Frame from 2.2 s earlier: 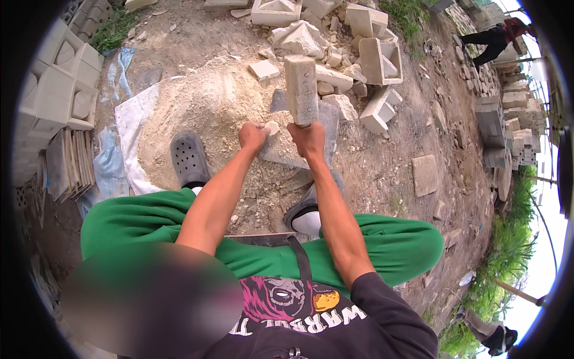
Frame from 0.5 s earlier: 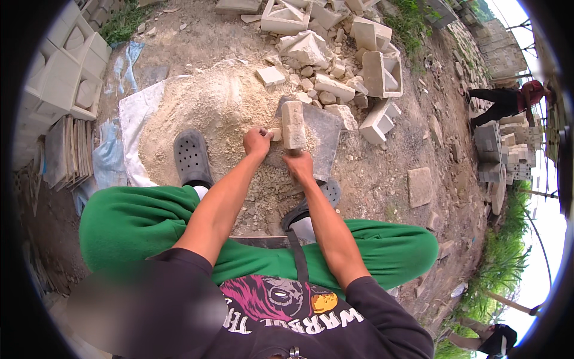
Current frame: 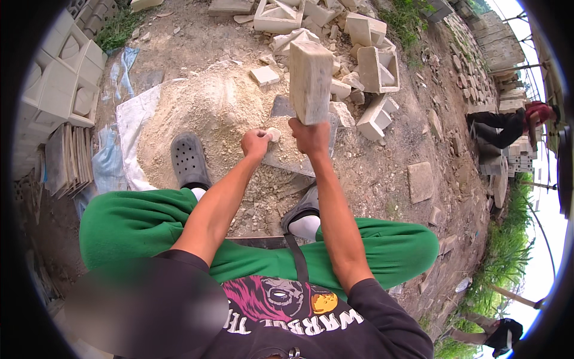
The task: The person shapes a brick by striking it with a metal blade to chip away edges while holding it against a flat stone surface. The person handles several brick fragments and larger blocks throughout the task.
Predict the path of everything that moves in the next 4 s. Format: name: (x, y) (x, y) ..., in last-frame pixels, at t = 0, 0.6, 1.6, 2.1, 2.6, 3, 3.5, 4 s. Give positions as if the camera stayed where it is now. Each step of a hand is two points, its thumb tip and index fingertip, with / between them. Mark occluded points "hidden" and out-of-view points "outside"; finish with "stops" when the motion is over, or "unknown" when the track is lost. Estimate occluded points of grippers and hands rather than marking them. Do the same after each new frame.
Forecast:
wooden block mallet: (310, 85) (310, 104) (319, 86) (319, 86) (322, 92) (307, 120) (307, 125) (295, 125)
right hand: (291, 122)/(297, 125) (287, 134)/(292, 135) (295, 124)/(300, 128) (296, 122)/(301, 125) (298, 128)/(302, 133) (293, 146)/(296, 151) (291, 148)/(293, 153) (285, 149)/(292, 150)

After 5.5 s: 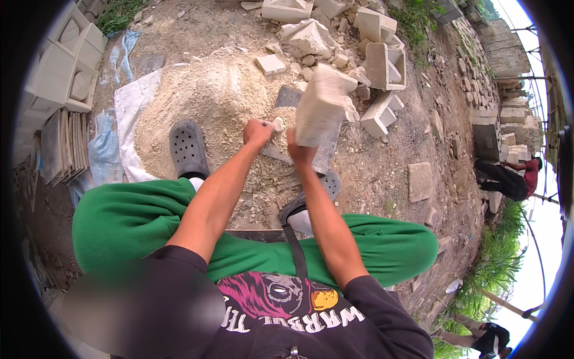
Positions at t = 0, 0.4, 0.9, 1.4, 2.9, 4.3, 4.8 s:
wooden block mallet: (320, 108) (344, 68) (328, 76) (343, 71) (298, 110) (309, 104) (308, 113)
right hand: (290, 131)/(296, 130) (304, 106)/(305, 110) (297, 112)/(302, 111) (309, 107)/(311, 112) (286, 142)/(292, 146) (294, 135)/(300, 140) (289, 136)/(295, 138)

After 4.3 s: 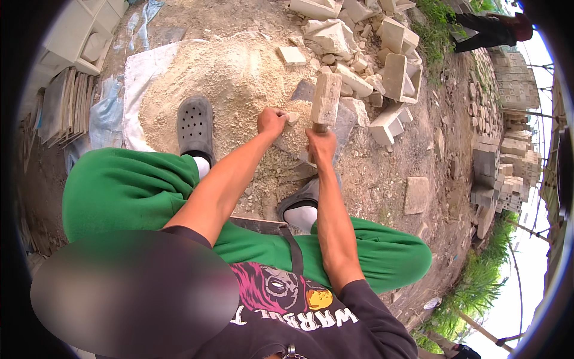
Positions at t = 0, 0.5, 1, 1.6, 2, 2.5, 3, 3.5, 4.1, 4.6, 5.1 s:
wooden block mallet: (326, 101) (324, 110) (351, 77) (348, 70) (322, 101) (309, 108) (302, 106) (311, 105) (356, 126) (363, 133) (374, 111)
small pale stone chunk: (292, 118) (298, 118) (290, 119) (290, 120) (290, 120) (288, 119) (287, 120) (283, 118) (273, 137) (262, 133) (262, 133)
flat gray square plate: (313, 123) (313, 123) (313, 123) (313, 123) (313, 123) (313, 123) (313, 123) (313, 123) (313, 123) (320, 130) (324, 111)
left hand: (289, 118)/(286, 116) (286, 115)/(284, 114) (288, 119)/(285, 115) (288, 121)/(283, 119) (289, 120)/(283, 118) (286, 120)/(278, 120) (284, 119)/(275, 122) (282, 118)/(275, 114) (275, 141)/(266, 132) (291, 155)/(280, 155) (308, 139)/(301, 133)
right hand: (306, 129)/(310, 135) (302, 130)/(307, 133) (319, 112)/(321, 117) (315, 108)/(318, 113) (306, 132)/(310, 138) (300, 139)/(304, 145) (297, 140)/(302, 143) (302, 140)/(305, 143) (332, 143)/(332, 145) (337, 142)/(336, 141) (340, 125)/(339, 125)

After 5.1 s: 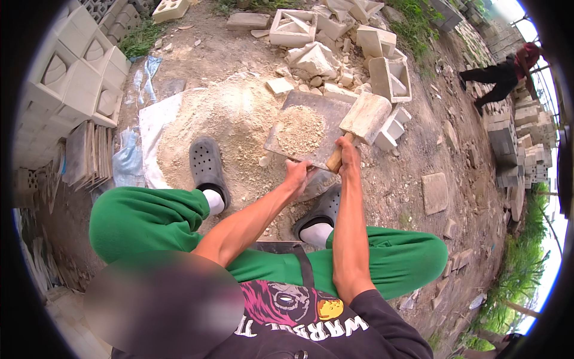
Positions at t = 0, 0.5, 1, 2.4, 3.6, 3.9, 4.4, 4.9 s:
wooden block mallet: (364, 119) (332, 71) (300, 112) (354, 129) (359, 136) (362, 139) (358, 151) (359, 122)
flat gray square plate: (309, 129) (270, 104) (284, 95) (318, 141) (305, 145) (307, 145) (306, 143) (310, 134)
left hand: (309, 160)/(303, 156) (260, 126)/(273, 119) (260, 121)/(268, 114) (301, 175)/(299, 153) (291, 171)/(308, 154) (291, 171)/(311, 152) (289, 179)/(310, 152) (306, 170)/(322, 149)
right hand: (335, 141)/(336, 141) (305, 103)/(307, 103) (278, 133)/(275, 136) (335, 147)/(336, 156) (336, 152)/(336, 159) (341, 154)/(341, 163) (333, 161)/(331, 162) (341, 148)/(344, 149)

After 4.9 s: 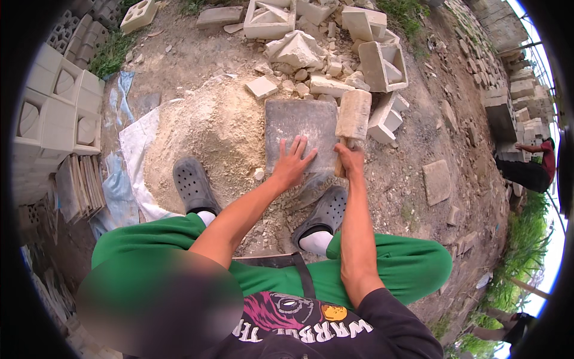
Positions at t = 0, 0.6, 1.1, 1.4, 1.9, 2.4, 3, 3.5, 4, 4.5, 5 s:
wooden block mallet: (353, 117) (319, 124) (318, 130) (318, 125) (318, 118) (319, 129) (317, 130) (295, 139) (325, 114) (310, 138) (311, 140)
flat cream brick fragment: (262, 87) (262, 87) (270, 87) (263, 96) (276, 141) (280, 137) (276, 144) (276, 141) (270, 141) (256, 155) (241, 149)
left hand: (300, 173)/(315, 149) (272, 100)/(265, 89) (274, 95)/(261, 87) (269, 106)/(252, 95) (285, 141)/(258, 128) (286, 154)/(261, 139) (273, 136)/(262, 137) (274, 132)/(261, 136) (265, 132)/(253, 139) (254, 140)/(250, 123) (281, 144)/(278, 133)
right hand: (336, 147)/(339, 147) (305, 156)/(309, 160) (305, 158)/(308, 161) (304, 156)/(306, 160) (305, 152)/(308, 155) (305, 165)/(310, 169) (302, 166)/(307, 172) (289, 169)/(295, 167) (299, 146)/(302, 144) (298, 169)/(303, 172) (297, 171)/(300, 174)

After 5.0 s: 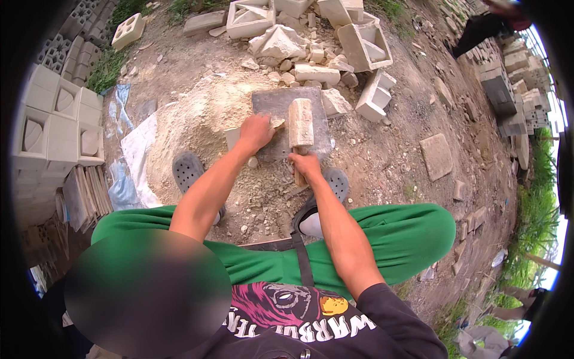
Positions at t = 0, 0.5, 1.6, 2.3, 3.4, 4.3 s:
wooden block mallet: (300, 125) (297, 108) (289, 115) (298, 112) (290, 112) (287, 121)
right hand: (290, 156)/(294, 159) (292, 140)/(298, 145) (286, 147)/(291, 146) (289, 143)/(293, 148) (285, 144)/(291, 148) (279, 146)/(283, 150)

